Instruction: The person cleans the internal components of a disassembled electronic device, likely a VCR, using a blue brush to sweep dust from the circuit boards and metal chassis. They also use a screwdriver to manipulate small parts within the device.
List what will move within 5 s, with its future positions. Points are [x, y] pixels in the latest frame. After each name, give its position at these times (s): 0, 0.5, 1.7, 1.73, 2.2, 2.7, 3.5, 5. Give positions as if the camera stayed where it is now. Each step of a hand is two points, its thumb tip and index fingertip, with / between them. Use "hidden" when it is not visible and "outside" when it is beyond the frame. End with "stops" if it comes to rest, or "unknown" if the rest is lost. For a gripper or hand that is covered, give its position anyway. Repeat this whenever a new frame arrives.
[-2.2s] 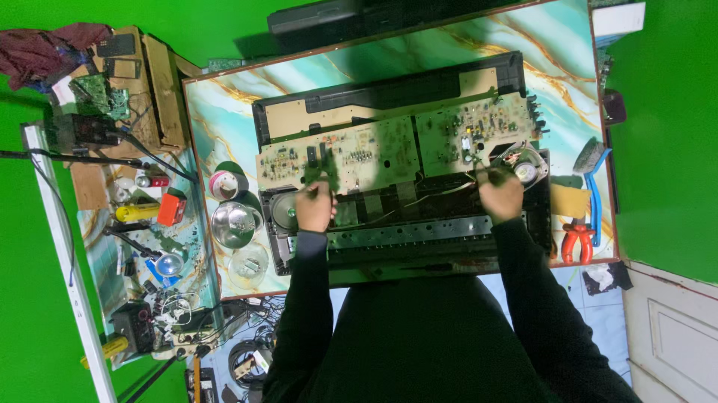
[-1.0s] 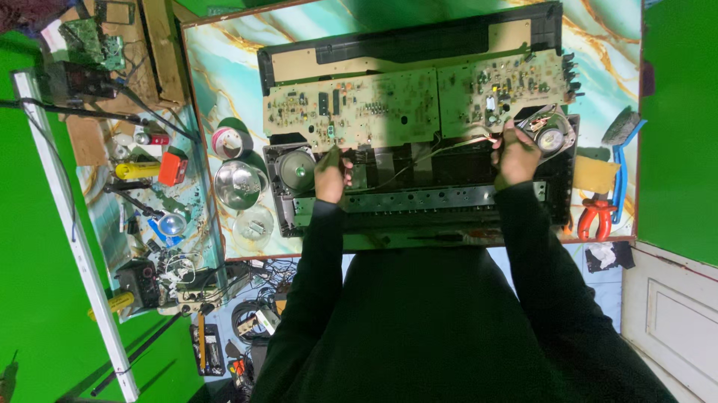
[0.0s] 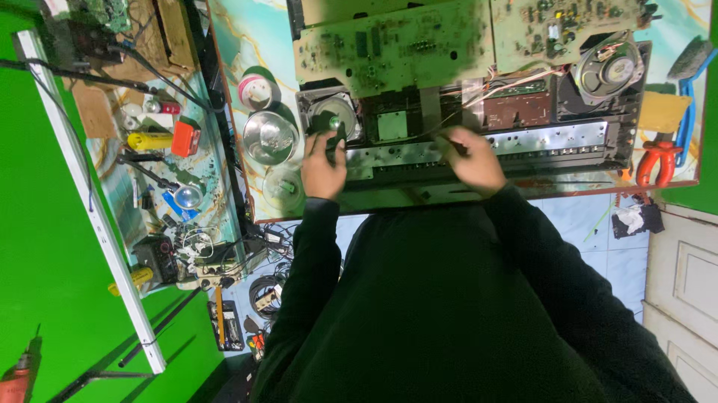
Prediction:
round metal-framed speaker: [333, 120] [335, 123] [329, 115] [326, 115] [332, 73] [334, 65] stops
round metal-framed speaker: [611, 69] [611, 69] [611, 69] [611, 69] [611, 69] [611, 69] [611, 69] [592, 85]
left hand: [339, 144]/[332, 132] [349, 145]/[344, 131] [320, 131]/[327, 115] [321, 127]/[327, 111] [313, 78]/[316, 64] [314, 61]/[312, 49] [347, 113]/[350, 116] [557, 139]/[552, 116]
right hand: [440, 145]/[435, 140] [398, 152]/[395, 143] [344, 119]/[337, 107] [344, 117]/[337, 105] [359, 60]/[359, 58] [363, 60]/[367, 53] [414, 112]/[412, 106] [561, 121]/[594, 83]

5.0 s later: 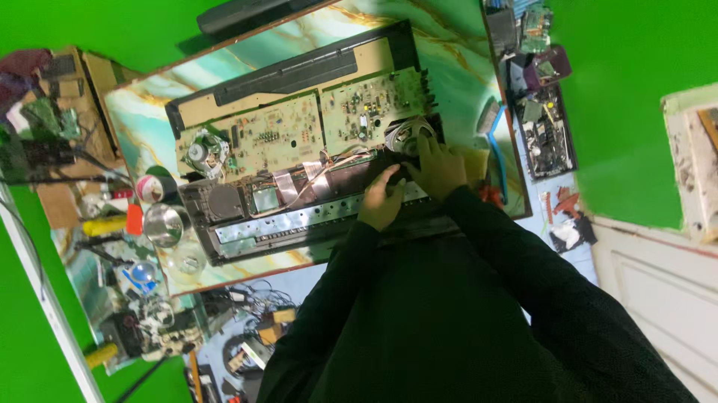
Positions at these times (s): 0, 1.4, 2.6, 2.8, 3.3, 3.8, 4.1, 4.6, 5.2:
round metal-framed speaker: [409, 139] [389, 115] [376, 84] [381, 80] stops
left hand: [403, 182]/[397, 164] [385, 127]/[372, 114] [381, 152]/[377, 124] [382, 150]/[375, 126] [393, 152]/[369, 121] [366, 201]/[366, 196] [374, 228]/[369, 230] [375, 258]/[371, 228] [460, 209]/[452, 187]
right hand: [406, 166]/[422, 134] [382, 110]/[410, 112] [394, 129]/[407, 82] [408, 132]/[424, 88] [417, 127]/[442, 90] [432, 177]/[436, 174] [443, 203]/[445, 206] [445, 239]/[446, 219] [497, 172]/[499, 162]

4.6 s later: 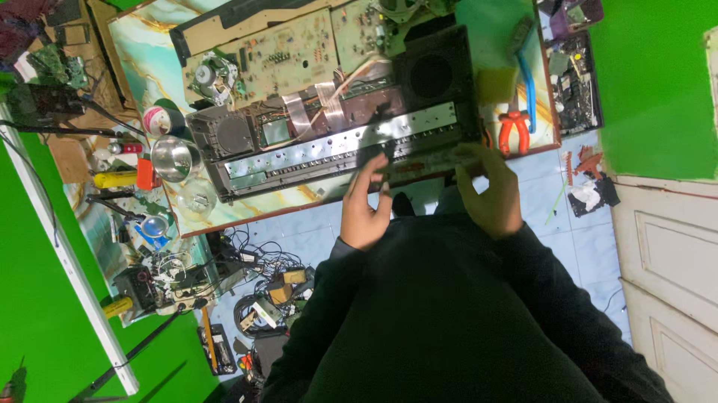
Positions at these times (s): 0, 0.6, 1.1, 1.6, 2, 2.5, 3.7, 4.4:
blue cleaning brush: [525, 69] [525, 69] [512, 64] [464, 102] [476, 92] [468, 85] [443, 96] [449, 93]
left hand: [385, 189]/[382, 156] [477, 141]/[469, 118] [479, 128]/[468, 106] [444, 114]/[436, 101] [413, 131]/[398, 103] [414, 123]/[398, 107] [415, 114]/[400, 100] [416, 117]/[399, 106]
right hand: [460, 169]/[462, 147] [518, 109]/[521, 98] [509, 81]/[512, 77] [464, 114]/[456, 81] [460, 99]/[447, 85] [451, 89]/[446, 82] [438, 100]/[448, 98] [430, 87]/[446, 84]

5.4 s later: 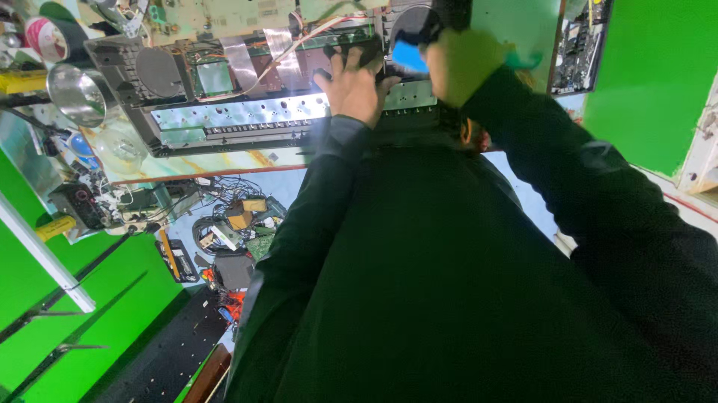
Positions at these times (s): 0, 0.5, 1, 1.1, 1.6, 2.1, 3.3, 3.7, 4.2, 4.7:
blue cleaning brush: [454, 57] [446, 39] [444, 43] [467, 46] [444, 45] [438, 47] [431, 64] [421, 62] [423, 62] [414, 69]
left hand: [397, 80]/[380, 61] [398, 81]/[384, 62] [400, 86]/[384, 61] [399, 88]/[382, 67] [401, 91]/[385, 65] [403, 90]/[383, 64] [403, 81]/[376, 42] [405, 88]/[381, 33] [403, 92]/[377, 34] [398, 87]/[377, 40]
right hand: [431, 71]/[443, 73] [431, 36]/[442, 43] [415, 32]/[436, 45] [452, 35]/[459, 20] [421, 26]/[445, 24] [433, 67]/[431, 49] [430, 61]/[431, 69] [420, 77]/[406, 54] [420, 71]/[401, 52] [409, 79]/[400, 61]

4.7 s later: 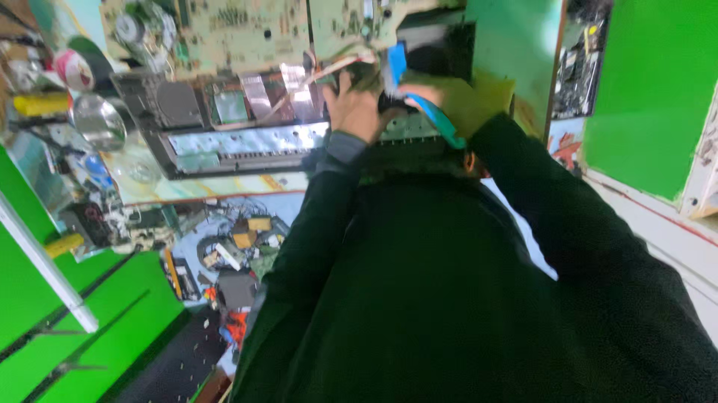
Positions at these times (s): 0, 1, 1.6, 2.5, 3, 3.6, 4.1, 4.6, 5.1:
blue cleaning brush: [417, 98] [439, 80] [426, 76] [454, 46] [439, 82] [437, 87] [466, 79] [472, 86] [430, 107]
left hand: [403, 115]/[384, 72] [408, 110]/[382, 78] [409, 113]/[386, 82] [407, 111]/[384, 84] [403, 113]/[391, 77] [404, 118]/[392, 76] [406, 125]/[394, 80] [407, 119]/[392, 78] [383, 113]/[386, 77]
right hand: [413, 107]/[404, 91] [435, 81]/[435, 56] [423, 72]/[417, 56] [439, 45]/[440, 39] [429, 73]/[428, 64] [428, 83]/[423, 68] [456, 74]/[456, 58] [452, 91]/[464, 79] [430, 107]/[434, 104]

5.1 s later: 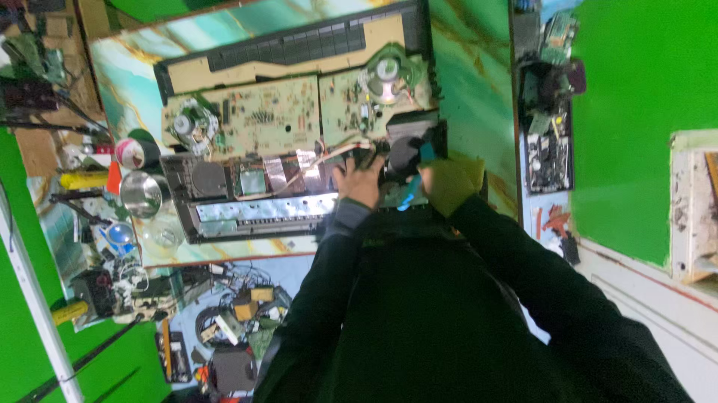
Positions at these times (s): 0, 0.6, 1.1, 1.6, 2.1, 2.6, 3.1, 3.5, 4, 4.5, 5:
blue cleaning brush: [418, 175] [418, 166] [425, 172] [417, 173] [412, 178] [417, 188] [388, 163] [385, 173] [439, 171] [407, 181] [410, 185]
left hand: [380, 179]/[382, 151] [385, 182]/[384, 154] [396, 187]/[382, 155] [388, 185]/[385, 154] [393, 186]/[384, 152] [395, 185]/[382, 153] [394, 185]/[386, 154] [393, 190]/[382, 161] stops
right hand: [419, 175]/[422, 172] [411, 172]/[417, 172] [415, 182]/[419, 177] [412, 180]/[421, 174] [408, 183]/[421, 183] [419, 199]/[415, 171] [415, 180]/[413, 163] [403, 172]/[399, 165] [420, 168]/[422, 162] [400, 191]/[399, 171] [407, 188]/[408, 166]

